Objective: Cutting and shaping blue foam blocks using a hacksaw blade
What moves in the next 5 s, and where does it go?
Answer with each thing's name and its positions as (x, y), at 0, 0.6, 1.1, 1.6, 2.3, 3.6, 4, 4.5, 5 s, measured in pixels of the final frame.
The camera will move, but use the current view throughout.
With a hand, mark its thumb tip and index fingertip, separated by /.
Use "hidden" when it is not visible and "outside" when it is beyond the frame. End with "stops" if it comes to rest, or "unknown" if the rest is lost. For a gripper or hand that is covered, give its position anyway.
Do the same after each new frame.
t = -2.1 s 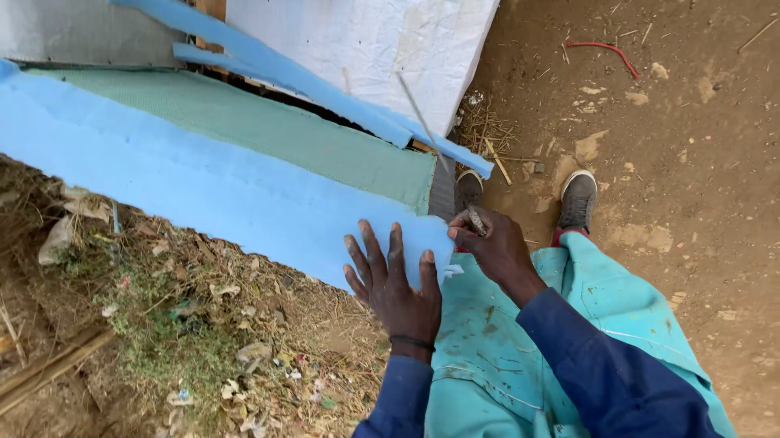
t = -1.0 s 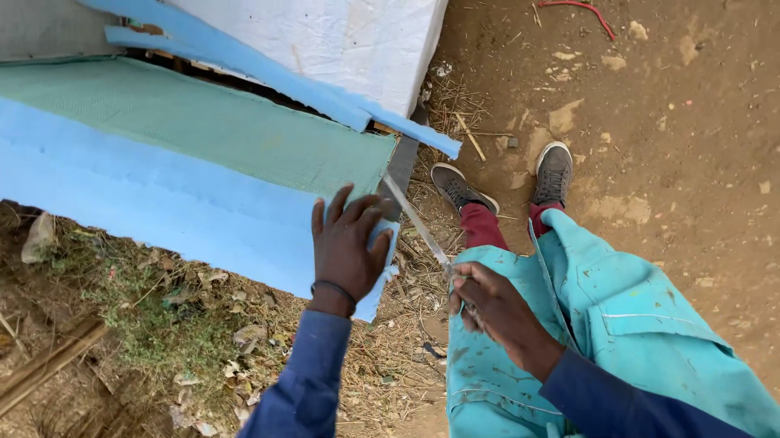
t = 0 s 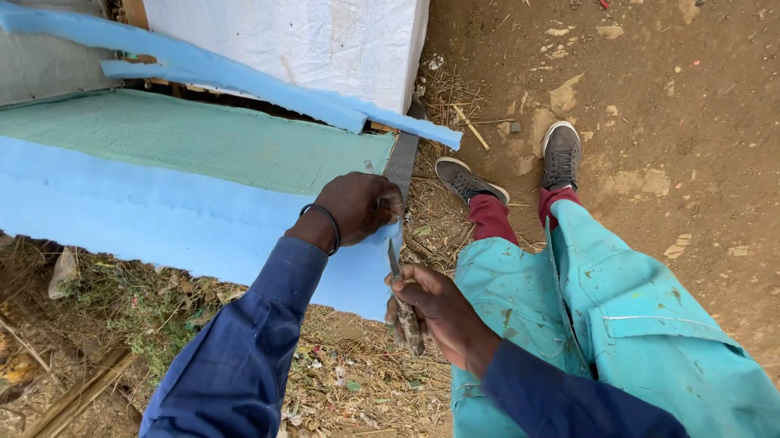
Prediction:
hacksaw blade with wrapped handle: (399, 282) (390, 286) (398, 134) (277, 125) (242, 134) (208, 307) (234, 297) (222, 256) (185, 270)
small blue foam offcut: (390, 234) (382, 229) (273, 179) hidden hidden (395, 338) stops
left hand: (391, 216)/(399, 216) (388, 207)/(389, 200) (253, 184)/(248, 172) (327, 270)/(291, 278) (319, 272)/(284, 280) (272, 257)/(274, 286) (281, 266)/(277, 299) (291, 310)/(295, 309) (210, 247)/(208, 250)
right hand: (395, 291)/(388, 290) (384, 292)/(383, 297) (405, 216)/(412, 221) (343, 185)/(351, 186) (284, 180)/(300, 178) (214, 270)/(209, 261) (238, 280)/(231, 262) (264, 255)/(242, 235) (210, 258)/(195, 251)

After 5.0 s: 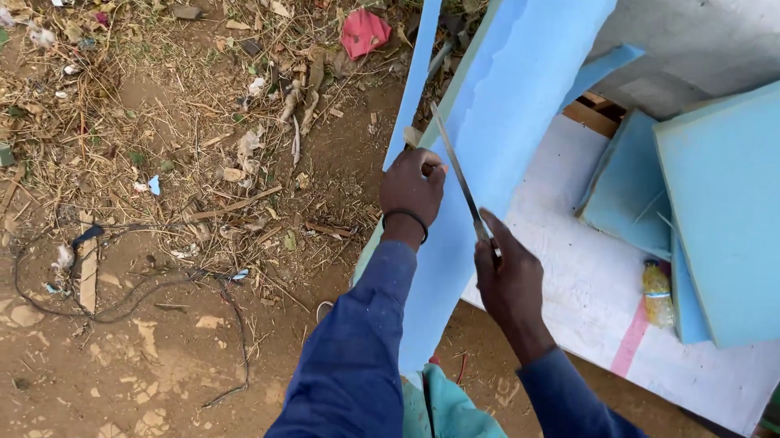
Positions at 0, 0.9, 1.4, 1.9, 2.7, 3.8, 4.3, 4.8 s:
hacksaw blade with wrapped handle: (464, 189) (448, 242) (456, 242) (451, 255) (418, 210) (400, 293) (398, 321) (402, 334)
thin blue foam shaving: hidden (421, 206) (427, 204) (423, 207) (413, 207) (381, 197) (351, 208) hidden
left hand: (442, 168)/(440, 164) (415, 187)/(415, 186) (426, 194)/(424, 192) (416, 195)/(417, 196) (406, 192)/(409, 196) (380, 183)/(379, 185) (346, 206)/(339, 203) (363, 298)/(360, 299)
right hand: (483, 247)/(481, 216) (462, 308)/(461, 272) (473, 302)/(467, 270) (471, 328)/(468, 288) (438, 273)/(432, 242) (411, 318)/(399, 292) (420, 361)/(410, 331) (442, 403)/(433, 369)

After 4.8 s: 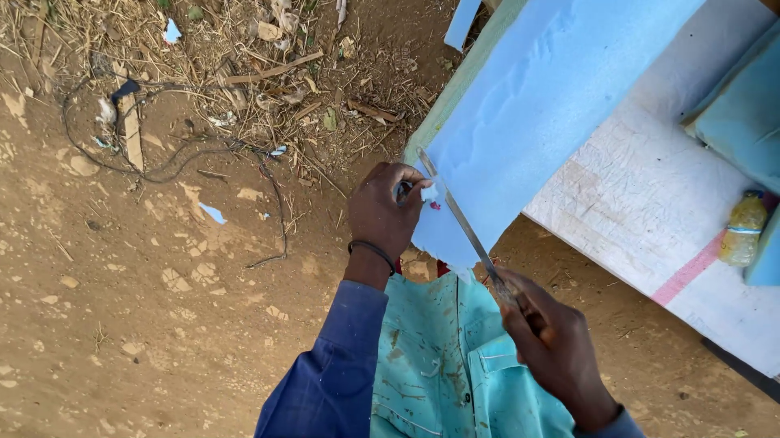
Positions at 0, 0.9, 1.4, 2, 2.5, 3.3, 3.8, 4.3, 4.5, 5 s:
hacksaw blade with wrapped handle: (466, 229) (431, 231) (415, 240) (481, 259) (604, 215) (553, 140) stops
tiny blue foam scrap: (431, 192) (409, 218) (401, 218) (350, 175) hidden hidden hidden hidden hidden hidden
left hand: (425, 183)/(420, 184) (409, 207)/(402, 212) (401, 202)/(399, 205) (346, 217)/(329, 192) (429, 217)/(393, 197) (431, 212)/(400, 198) (426, 210)/(395, 196) (421, 210)/(393, 197) (429, 215)/(396, 196) (380, 198)/(405, 218)
right hand: (503, 306)/(497, 270) (467, 297)/(458, 267) (438, 302)/(435, 270) (508, 347)/(506, 319) (540, 293)/(541, 297) (530, 171)/(522, 199) (591, 189)/(576, 207) (603, 207)/(595, 216) (605, 210)/(600, 216) (611, 216)/(606, 221)

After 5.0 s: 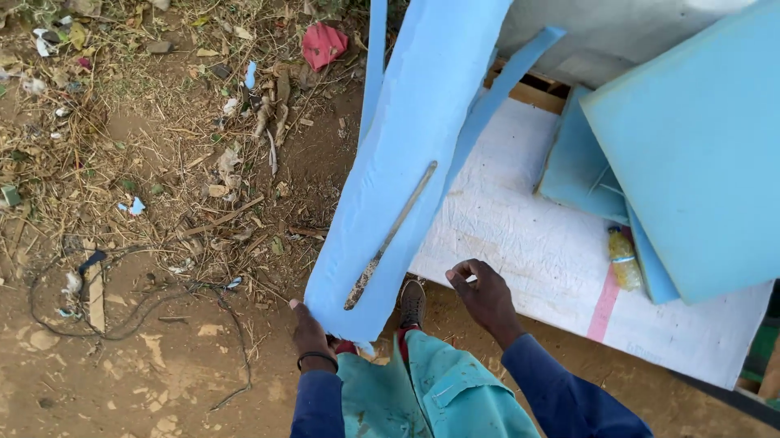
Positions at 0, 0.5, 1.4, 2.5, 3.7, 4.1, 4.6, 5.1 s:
hacksaw blade with wrapped handle: (392, 234) (392, 234) (301, 318) (269, 322) (298, 333) (309, 333) (321, 335) (336, 338)
ragged blue foam trimming strip: hidden hidden (350, 322) (344, 314) (362, 307) (354, 311) (347, 314) (344, 324)
left hand: (290, 301)/(320, 313) (305, 293)/(320, 305) (323, 311)/(326, 309) (313, 302)/(329, 296) (323, 303)/(332, 298) (318, 310)/(325, 303) (312, 315)/(319, 310) (307, 329)/(316, 324)
right hand: (449, 274)/(453, 279) (370, 250)/(400, 256) (328, 347)/(324, 320) (300, 337)/(294, 322) (338, 358)/(320, 337) (355, 361)/(332, 342) (367, 365)/(344, 345) (387, 370)/(358, 349)

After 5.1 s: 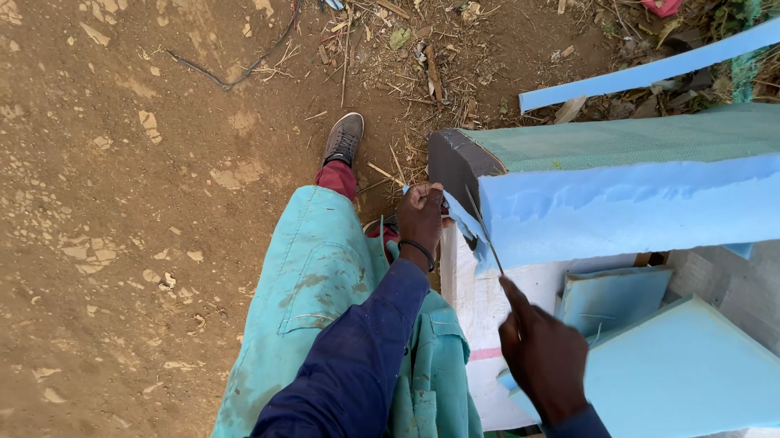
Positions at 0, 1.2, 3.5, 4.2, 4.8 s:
hacksaw blade with wrapped handle: (490, 246) (483, 247) (560, 245) (579, 228) (571, 219)
ragged blue foam trimming strip: (466, 224) (457, 225) (520, 161) (509, 169) (532, 156)
left hand: (437, 186)/(438, 187) (421, 184)/(424, 189) (597, 211)/(578, 178) (559, 203)/(560, 173) (572, 203)/(570, 161)
right hand: (518, 325)/(506, 280) (500, 318)/(497, 282) (541, 246)/(524, 258) (535, 245)/(520, 251) (533, 238)/(518, 243)

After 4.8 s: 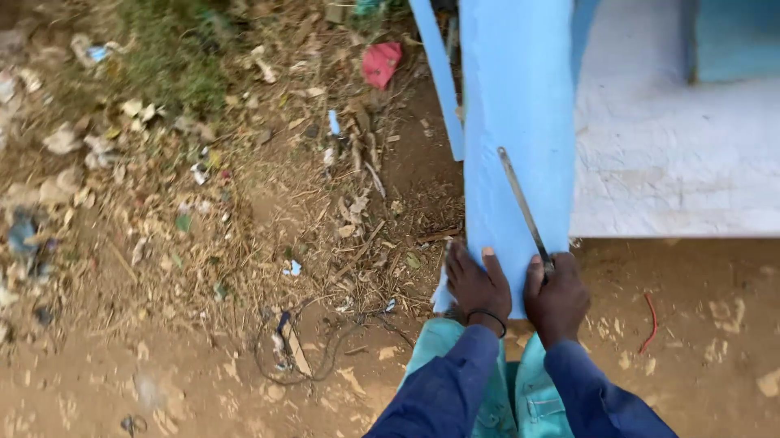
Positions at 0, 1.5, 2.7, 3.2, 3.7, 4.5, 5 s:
hacksaw blade with wrapped handle: (526, 213) (582, 202) (566, 213) (640, 32) outside outside outside
ragged blue foam trimming strip: (442, 292) hidden hidden hidden hidden (441, 111) (403, 11)
left hand: (489, 250)/(458, 242) (522, 257)/(469, 230) (509, 77)/(466, 91) (507, 66)/(467, 93) (509, 67)/(470, 88) (503, 70)/(456, 81) outside
right hand: (539, 261)/(551, 266) (561, 247)/(557, 265) (555, 254)/(562, 264) (599, 89)/(587, 89) (605, 25)/(596, 26) (490, 24)/(511, 15) (491, 21)/(516, 18)

